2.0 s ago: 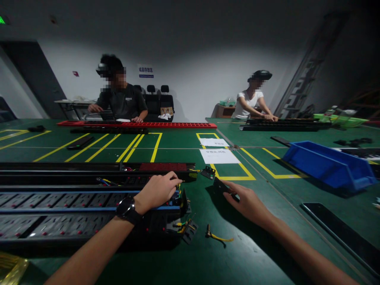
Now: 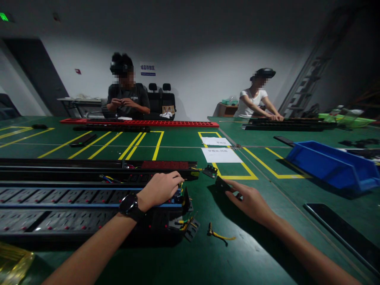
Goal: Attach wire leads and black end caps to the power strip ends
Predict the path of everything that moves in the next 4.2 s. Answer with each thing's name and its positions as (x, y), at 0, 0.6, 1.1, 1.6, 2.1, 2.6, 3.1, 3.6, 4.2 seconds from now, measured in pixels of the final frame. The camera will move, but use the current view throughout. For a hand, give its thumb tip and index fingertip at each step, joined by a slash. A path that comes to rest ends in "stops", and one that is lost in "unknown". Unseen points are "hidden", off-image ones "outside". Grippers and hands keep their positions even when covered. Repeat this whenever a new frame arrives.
black end cap: (222, 185) (222, 186) (222, 185) (211, 186) (199, 187) (187, 188) (185, 187) (186, 183) (182, 182)

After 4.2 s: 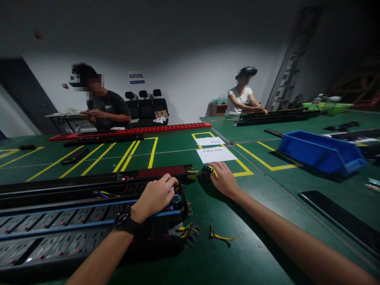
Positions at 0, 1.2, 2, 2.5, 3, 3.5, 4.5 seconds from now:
right hand: (214, 173)/(205, 165) (209, 174)/(207, 160) (210, 170)/(208, 171) (207, 175)/(205, 171) (208, 175)/(205, 171) (209, 195)/(209, 196) (217, 238)/(203, 237)

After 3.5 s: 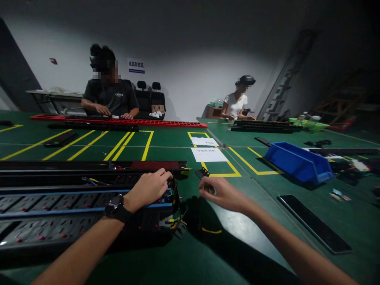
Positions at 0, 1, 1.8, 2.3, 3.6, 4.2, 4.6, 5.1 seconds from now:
short yellow wire lead: (210, 230) hidden (207, 216) hidden (218, 204) hidden hidden hidden
right hand: (201, 191)/(200, 192) (204, 231)/(191, 230) (210, 218)/(197, 219) (205, 215)/(198, 221) (213, 192)/(209, 192) (207, 206)/(201, 209) (206, 213)/(200, 213) (204, 200)/(203, 203)

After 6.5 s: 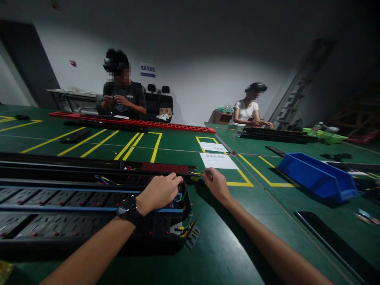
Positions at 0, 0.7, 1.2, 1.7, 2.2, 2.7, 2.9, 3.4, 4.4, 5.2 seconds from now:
black end cap with terminals: hidden (214, 179) (211, 173) (205, 172) (206, 172) (205, 175) (204, 176) (202, 174) (203, 178) (203, 178)
short yellow wire lead: (201, 175) (204, 181) (203, 181) (203, 180) (203, 181) (204, 186) hidden hidden hidden hidden
left hand: (175, 186)/(179, 184) (174, 186)/(178, 184) (174, 185)/(178, 184) (174, 185)/(179, 183) (174, 185)/(179, 183) (175, 185)/(179, 183) (174, 185)/(179, 184) (174, 183)/(178, 182) outside/(163, 275) (159, 284)/(165, 267)
right hand: (204, 175)/(203, 174) (217, 174)/(212, 172) (212, 178)/(210, 167) (207, 178)/(203, 167) (206, 177)/(203, 169) (202, 178)/(201, 174) (202, 178)/(201, 175) (202, 179)/(200, 172) (241, 249)/(231, 242) (240, 250)/(231, 242)

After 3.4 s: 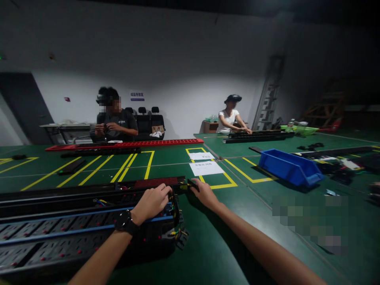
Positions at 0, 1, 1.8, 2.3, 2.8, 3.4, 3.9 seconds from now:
left hand: (166, 195)/(170, 194) (157, 282)/(159, 276) (156, 284)/(162, 271) outside/(161, 275) outside outside outside
right hand: (193, 188)/(191, 182) (228, 245)/(220, 240) (228, 246)/(221, 241) (229, 247)/(222, 242) stops

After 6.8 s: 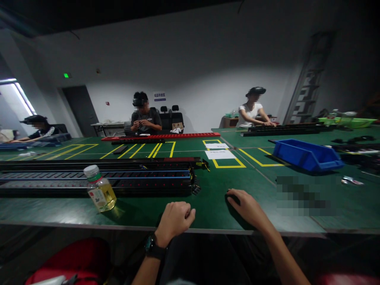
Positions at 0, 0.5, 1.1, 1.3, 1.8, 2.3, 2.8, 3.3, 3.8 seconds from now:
gray-black slotted end piece: (196, 190) (196, 190) (196, 190) (196, 190) (197, 187) (211, 182) (222, 178) (232, 174) (232, 174)
right hand: (229, 198)/(225, 196) (229, 198)/(225, 197) (229, 197)/(225, 195) (225, 194)/(221, 190) (196, 191)/(194, 183) (224, 187)/(222, 180) (216, 175)/(218, 175) (207, 169)/(209, 165) (204, 172)/(206, 168)

